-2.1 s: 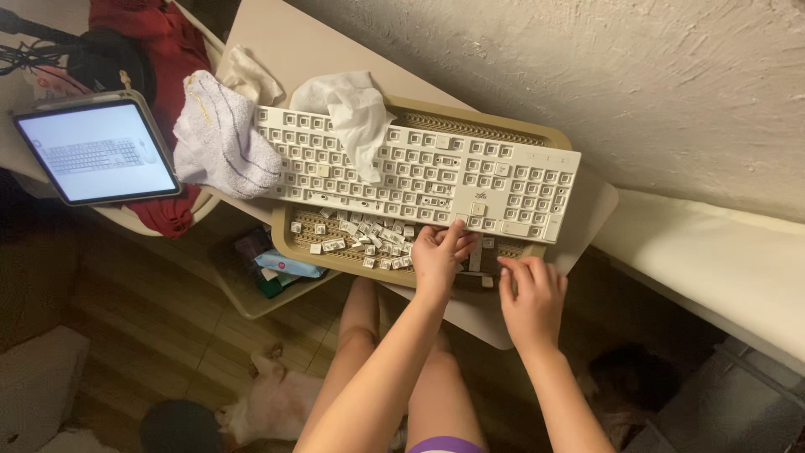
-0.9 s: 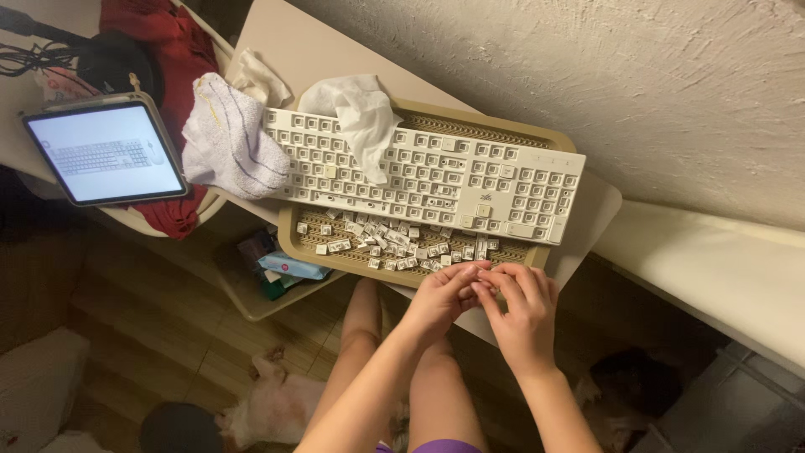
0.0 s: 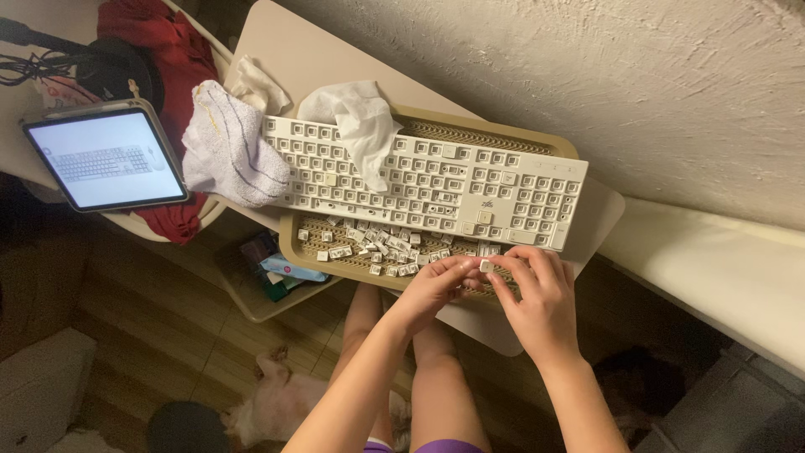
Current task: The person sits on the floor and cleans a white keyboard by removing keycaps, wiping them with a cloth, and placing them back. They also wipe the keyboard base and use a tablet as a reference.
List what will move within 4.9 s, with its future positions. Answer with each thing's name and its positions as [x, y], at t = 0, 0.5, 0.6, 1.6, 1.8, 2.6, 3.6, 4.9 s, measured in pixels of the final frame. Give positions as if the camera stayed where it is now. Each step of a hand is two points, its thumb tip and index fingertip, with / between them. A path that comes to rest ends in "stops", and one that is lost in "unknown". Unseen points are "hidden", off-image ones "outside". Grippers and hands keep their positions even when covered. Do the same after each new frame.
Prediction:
small white keycap: [485, 266] [480, 257] [481, 257] [486, 249] [494, 236] [492, 232] [494, 229] [496, 255]
left hand: [470, 260]/[483, 264] [469, 260]/[479, 263] [471, 261]/[480, 263] [470, 252]/[482, 258] [458, 245]/[471, 242] [460, 248]/[469, 242] [458, 250]/[467, 242] [431, 257]/[438, 248]
right hand: [491, 276]/[495, 259] [486, 268]/[488, 251] [488, 266]/[487, 248] [488, 260]/[493, 244] [497, 247]/[501, 232] [495, 240]/[498, 225] [493, 240]/[500, 221] [496, 259]/[503, 249]

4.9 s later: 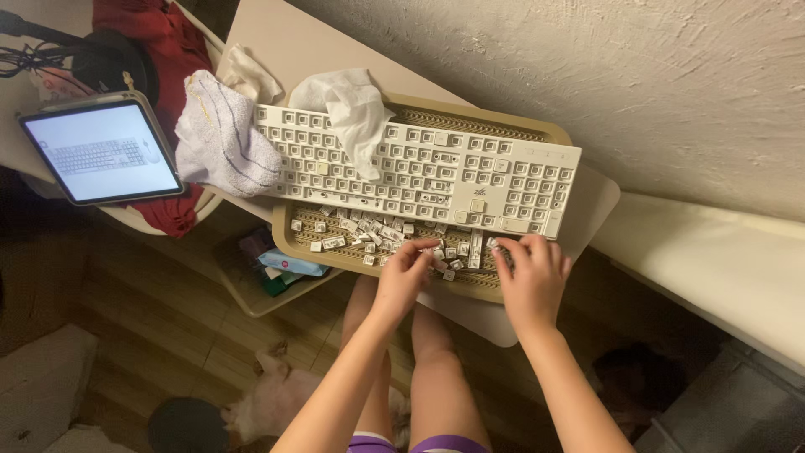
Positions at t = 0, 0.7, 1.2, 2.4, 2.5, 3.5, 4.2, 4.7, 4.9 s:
small white keycap: [494, 249] [490, 252] [483, 250] [480, 223] [479, 222] [475, 224] [470, 223] stops
left hand: [430, 252]/[437, 243] [481, 257]/[487, 248] [473, 247]/[480, 248] [466, 234]/[469, 229] [465, 233]/[469, 228] [470, 225]/[469, 230] [466, 221]/[467, 227] [459, 221]/[461, 227] [467, 222]/[461, 225]
right hand: [494, 253]/[501, 242] [496, 260]/[490, 259] [487, 259]/[476, 265] [480, 230]/[483, 218] [480, 230]/[483, 218] [493, 244]/[489, 232] [504, 255]/[498, 237] [521, 278]/[522, 260] [511, 272]/[518, 255]

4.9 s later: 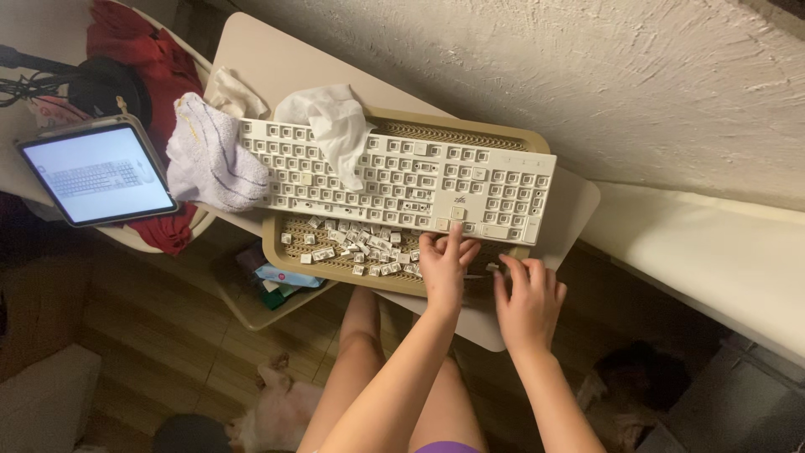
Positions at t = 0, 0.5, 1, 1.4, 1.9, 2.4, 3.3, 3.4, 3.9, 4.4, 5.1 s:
small white keycap: [492, 267] [481, 276] [284, 206] [239, 172] [240, 157] hidden hidden hidden hidden hidden hidden
white wet wipe: [332, 126] [332, 126] [332, 126] [332, 126] [225, 127] [194, 118] [182, 107] [182, 110] [54, 196] [118, 283] [56, 230]
left hand: [453, 226]/[448, 229] [408, 278]/[412, 262] [278, 219]/[271, 192] [242, 182]/[247, 167] [231, 157]/[252, 154] [227, 158]/[253, 156] [213, 148]/[228, 145] [216, 159]/[232, 153] [100, 234]/[135, 230] outside outside
right hand: [497, 275]/[504, 257] [481, 276]/[489, 270] [305, 203]/[300, 207] [314, 158]/[328, 155] [226, 156]/[221, 142] [184, 152]/[154, 124] [174, 147]/[143, 117] [175, 156]/[129, 115] outside/[2, 269] outside/[52, 295] outside

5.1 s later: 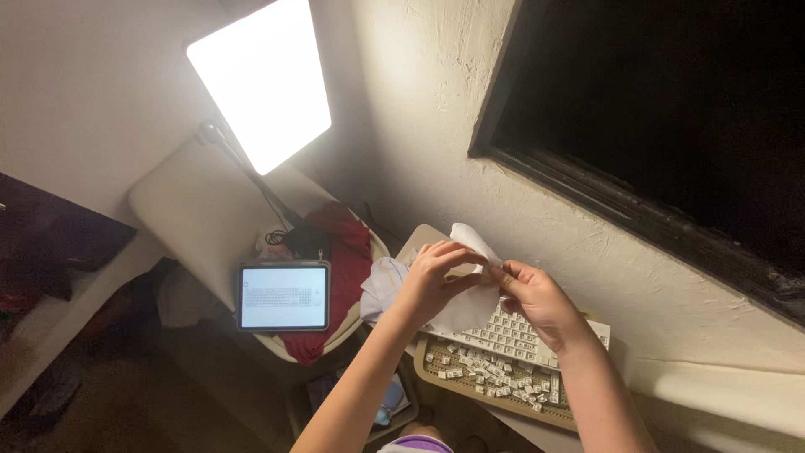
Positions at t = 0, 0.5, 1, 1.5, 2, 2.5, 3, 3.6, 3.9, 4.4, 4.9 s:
white wet wipe: [472, 277] [486, 271] [486, 257] [488, 257] [480, 262] [478, 259] [478, 259] [471, 265] [473, 269] [470, 276] [455, 277]
left hand: [481, 281]/[481, 262] [484, 272]/[479, 253] [484, 280]/[481, 258] [485, 281]/[481, 261] [484, 284]/[480, 266] [479, 282]/[476, 265] [480, 282]/[475, 266] [475, 280]/[471, 265] [470, 288]/[470, 272] [469, 292]/[466, 278] [423, 288]/[420, 282]
right hand: [494, 267]/[482, 277] [510, 256]/[498, 275] [495, 265]/[484, 270] [491, 267]/[483, 268] [489, 265]/[477, 272] [483, 267]/[473, 270] [487, 269]/[474, 270] [484, 267]/[470, 266] [483, 283]/[471, 283] [480, 282]/[468, 288] [463, 279]/[470, 284]

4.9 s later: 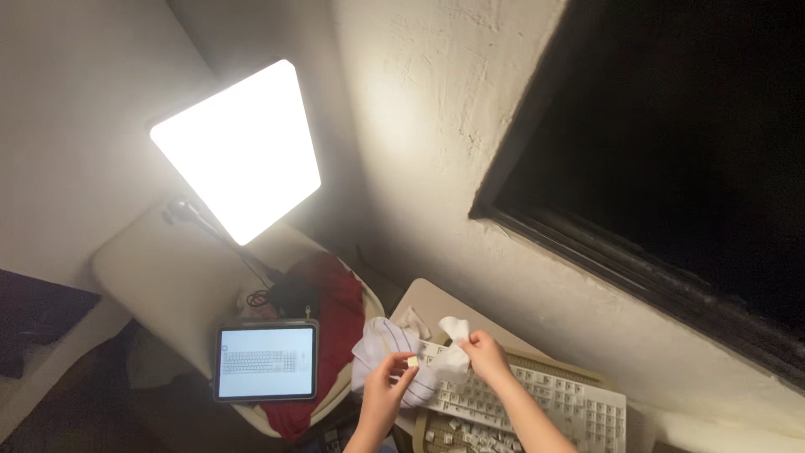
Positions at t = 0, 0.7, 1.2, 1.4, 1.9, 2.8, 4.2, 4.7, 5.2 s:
small white keycap: [413, 361] [393, 354] [386, 379] [380, 384] [359, 373] hidden hidden [366, 357] [471, 415]
white wet wipe: [452, 349] [446, 332] stops
pale lavender striped towel: [387, 355] [387, 355] [387, 355] [403, 344] [384, 347] [393, 382] [395, 379] [399, 352] [373, 341]
left hand: [415, 370]/[412, 360] [397, 359]/[394, 348] [389, 383]/[385, 371] [385, 387]/[381, 376] [363, 377]/[359, 366] [380, 390]/[383, 372] [379, 388]/[382, 370] [371, 367]/[368, 352] [462, 419]/[450, 402]
right hand: [460, 343]/[466, 346] [436, 378]/[441, 374] [398, 407]/[392, 391] [401, 393]/[402, 380] [396, 396]/[390, 394] [404, 372]/[394, 382] [399, 366]/[391, 374] [409, 377]/[406, 354] [479, 417]/[471, 410]

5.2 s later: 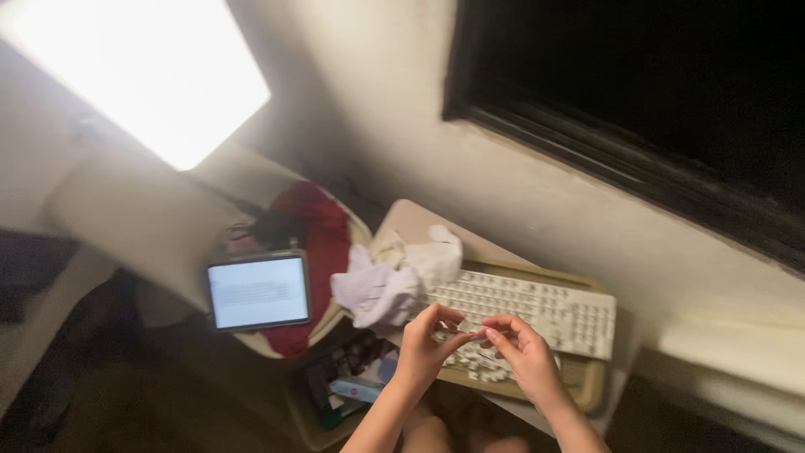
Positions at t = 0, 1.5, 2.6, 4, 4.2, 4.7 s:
small white keycap: [482, 332] [587, 348] [573, 346] stops
left hand: [470, 336]/[458, 319] [545, 354]/[545, 350] [562, 347]/[552, 347] stops
right hand: [491, 334]/[483, 328] [587, 356]/[592, 347] [582, 353]/[585, 346] stops

